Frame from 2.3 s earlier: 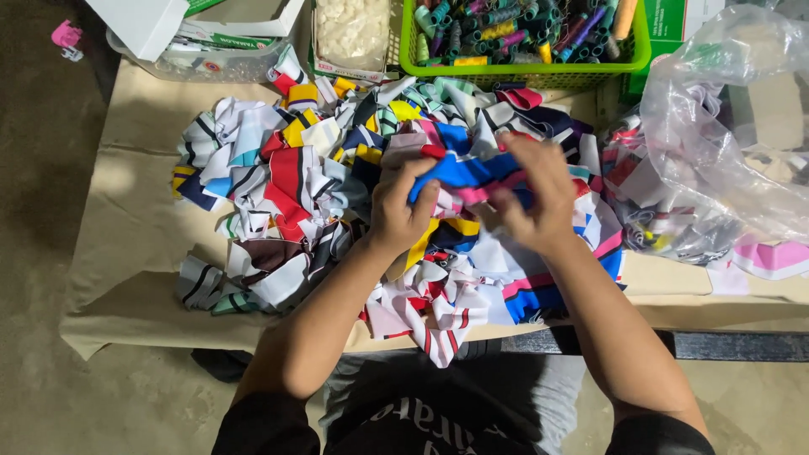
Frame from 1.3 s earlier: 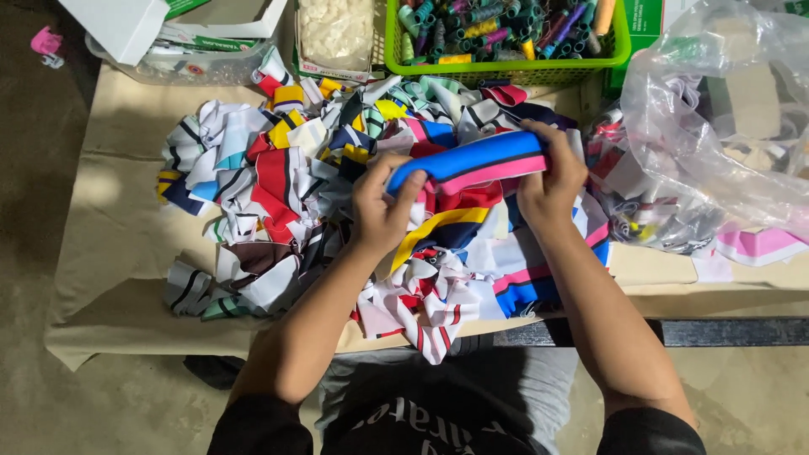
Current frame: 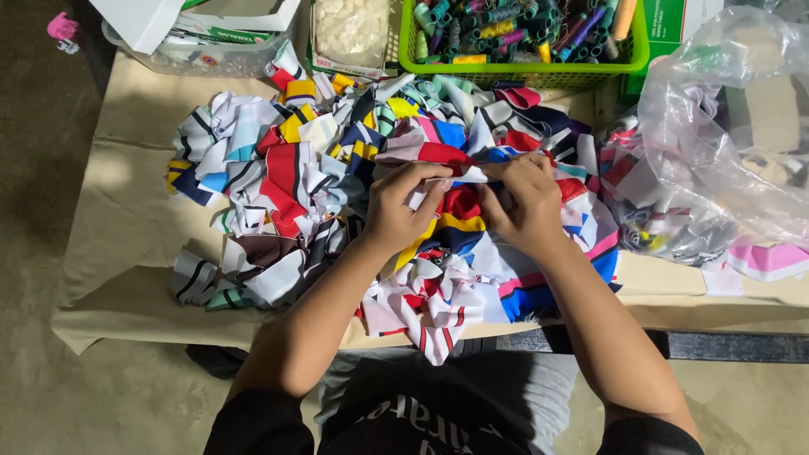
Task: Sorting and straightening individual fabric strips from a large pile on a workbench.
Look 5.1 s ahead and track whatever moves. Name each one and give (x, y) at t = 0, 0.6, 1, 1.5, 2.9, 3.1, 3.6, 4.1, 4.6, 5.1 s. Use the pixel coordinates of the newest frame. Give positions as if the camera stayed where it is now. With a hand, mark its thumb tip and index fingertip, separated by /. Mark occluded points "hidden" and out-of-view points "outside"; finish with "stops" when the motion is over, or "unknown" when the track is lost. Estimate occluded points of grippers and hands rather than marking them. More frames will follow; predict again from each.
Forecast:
blue, pink and white fabric strip: (465, 174) (471, 181) (476, 183) (466, 188) (480, 168) (463, 176) (444, 176) (456, 166) (502, 146) (503, 140)
left hand: (446, 181)/(453, 177) (448, 181)/(450, 181) (449, 192)/(464, 194) (460, 195)/(478, 200) (406, 181)/(418, 174) (393, 177)/(401, 171) (380, 173)/(385, 165) (373, 171)/(375, 164) (394, 189)/(402, 187) (378, 179)/(387, 175)
right hand: (482, 186)/(479, 173) (478, 188)/(479, 183) (494, 180)/(488, 181) (472, 186)/(470, 187) (543, 146)/(536, 141) (519, 162)/(523, 147) (508, 177)/(498, 180) (536, 154)/(526, 159) (576, 137)/(579, 120) (577, 141)/(591, 119)

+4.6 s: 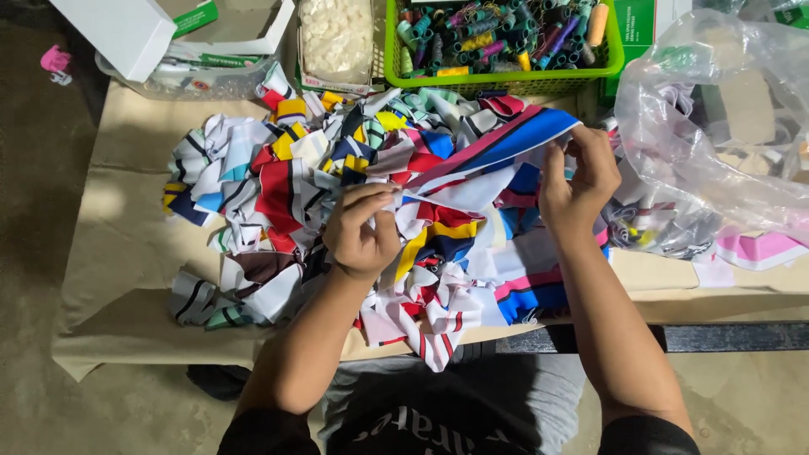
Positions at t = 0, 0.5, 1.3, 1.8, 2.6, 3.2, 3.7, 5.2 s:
blue, pink and white fabric strip: (487, 154) (487, 148) (426, 161) (389, 168) (393, 196) (422, 179) (383, 148) (365, 145)
left hand: (385, 201)/(392, 198) (368, 191)/(377, 188) (308, 145)/(306, 132) (248, 139)/(250, 128) (232, 152)/(230, 144) (275, 137)/(273, 129) (219, 127)/(216, 134) (181, 126)/(176, 139)
right hand: (558, 142)/(559, 125) (560, 145)/(571, 124) (564, 130)/(551, 121) (534, 155)/(527, 160) (576, 217)/(540, 209) (584, 198)/(572, 197) (557, 148)/(558, 151) (538, 144)/(537, 146)

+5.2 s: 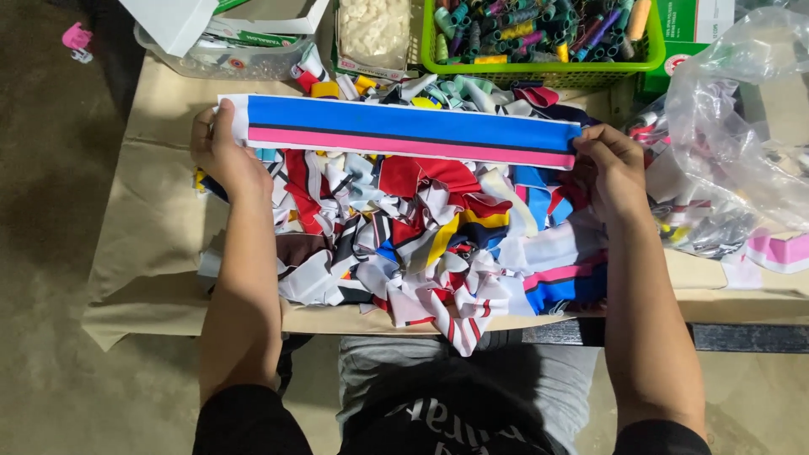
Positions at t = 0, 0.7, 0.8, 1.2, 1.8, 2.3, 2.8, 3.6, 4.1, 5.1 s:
blue, pink and white fabric strip: (404, 130) (473, 156) (494, 158) (440, 153) (483, 159) (467, 157) (474, 147) (487, 158) (482, 158) (503, 170)
left hand: (225, 102)/(218, 115) (467, 137)/(462, 128) (501, 139)/(492, 134) (519, 153)/(514, 152) (496, 146)/(514, 133) (420, 134)/(401, 137) (418, 141)/(409, 120) (428, 146)/(442, 140) (432, 152)/(440, 128) (473, 176)/(475, 165)
right hand: (577, 137)/(576, 139) (526, 157)/(528, 155) (526, 158)/(527, 158) (518, 155)/(519, 154) (526, 157)/(529, 156) (528, 154)/(531, 150) (547, 149)/(548, 146) (570, 164)/(555, 153) (555, 161)/(541, 152) (559, 152)/(558, 146)

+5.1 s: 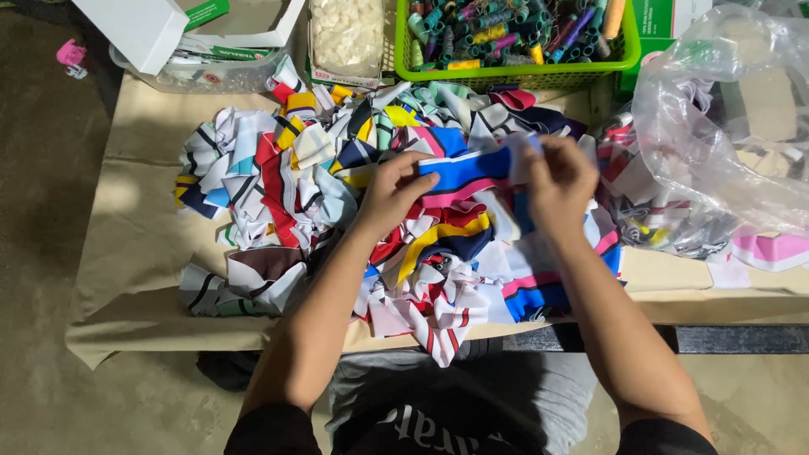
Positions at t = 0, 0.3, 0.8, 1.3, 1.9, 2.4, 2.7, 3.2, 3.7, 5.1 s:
blue, pink and white fabric strip: (470, 171) (452, 169) (466, 192) (463, 187) (457, 191) (458, 189) (461, 192) (463, 189) (468, 189) (452, 200)
left hand: (440, 177)/(442, 166) (444, 178)/(438, 170) (457, 193)/(459, 174) (462, 197)/(453, 176) (461, 200)/(454, 186) (451, 197)/(442, 198) (444, 194)/(437, 199) (451, 189)/(464, 183) (456, 193)/(460, 173) (438, 183)/(451, 189)
right hand: (526, 151)/(524, 144) (466, 194)/(453, 181) (480, 197)/(478, 189) (480, 195)/(477, 188) (481, 197)/(463, 184) (477, 201)/(467, 169) (489, 195)/(486, 185) (486, 196)/(477, 174) (502, 177)/(504, 162) (470, 199)/(468, 186)

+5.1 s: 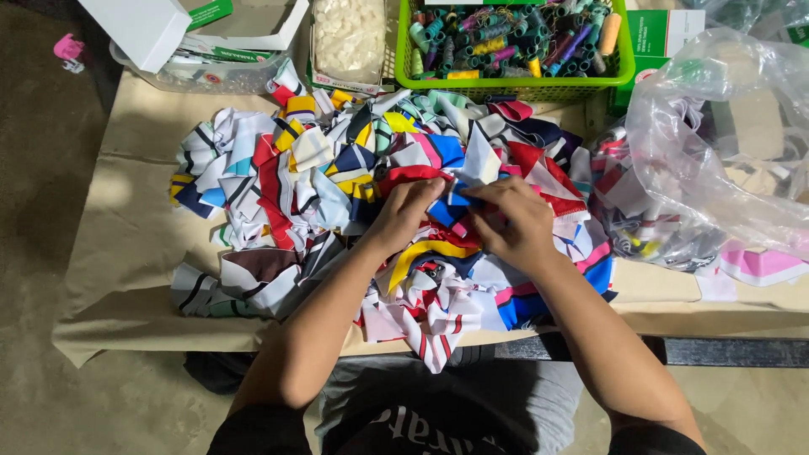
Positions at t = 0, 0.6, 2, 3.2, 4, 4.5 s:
blue, pink and white fabric strip: (453, 206) (461, 207) (468, 197) (478, 200) (467, 202) (457, 196)
left hand: (439, 189)/(452, 196) (448, 209)/(465, 207) (465, 207)/(456, 201) (460, 202)/(463, 193) (460, 195)/(463, 177) (467, 208)/(462, 191)
right hand: (471, 206)/(469, 193) (468, 206)/(462, 180) (477, 205)/(480, 200) (481, 197)/(482, 178) (469, 201)/(465, 187) (473, 206)/(477, 195)

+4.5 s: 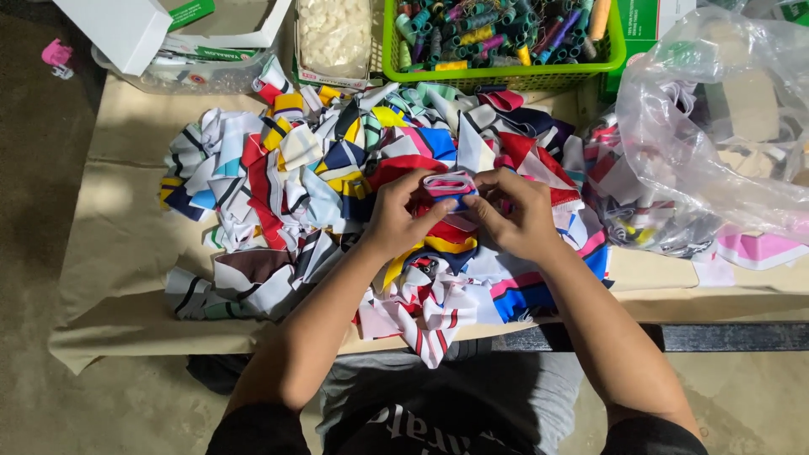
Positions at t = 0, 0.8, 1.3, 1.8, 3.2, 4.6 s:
blue, pink and white fabric strip: (450, 190) (725, 211) (699, 122) stops
yellow and navy fabric strip: (437, 252) (437, 252) (437, 252) (437, 252) (429, 167) (433, 224)
left hand: (457, 202)/(452, 185) (445, 195)/(451, 199) (449, 190)/(447, 207) (440, 184)/(439, 201) (366, 184)/(392, 148) (444, 195)/(454, 190)
right hand: (464, 200)/(468, 189) (740, 226)/(770, 211) (529, 225)/(546, 194) (495, 185)/(483, 169) (475, 165)/(475, 167) (455, 206)/(435, 191)

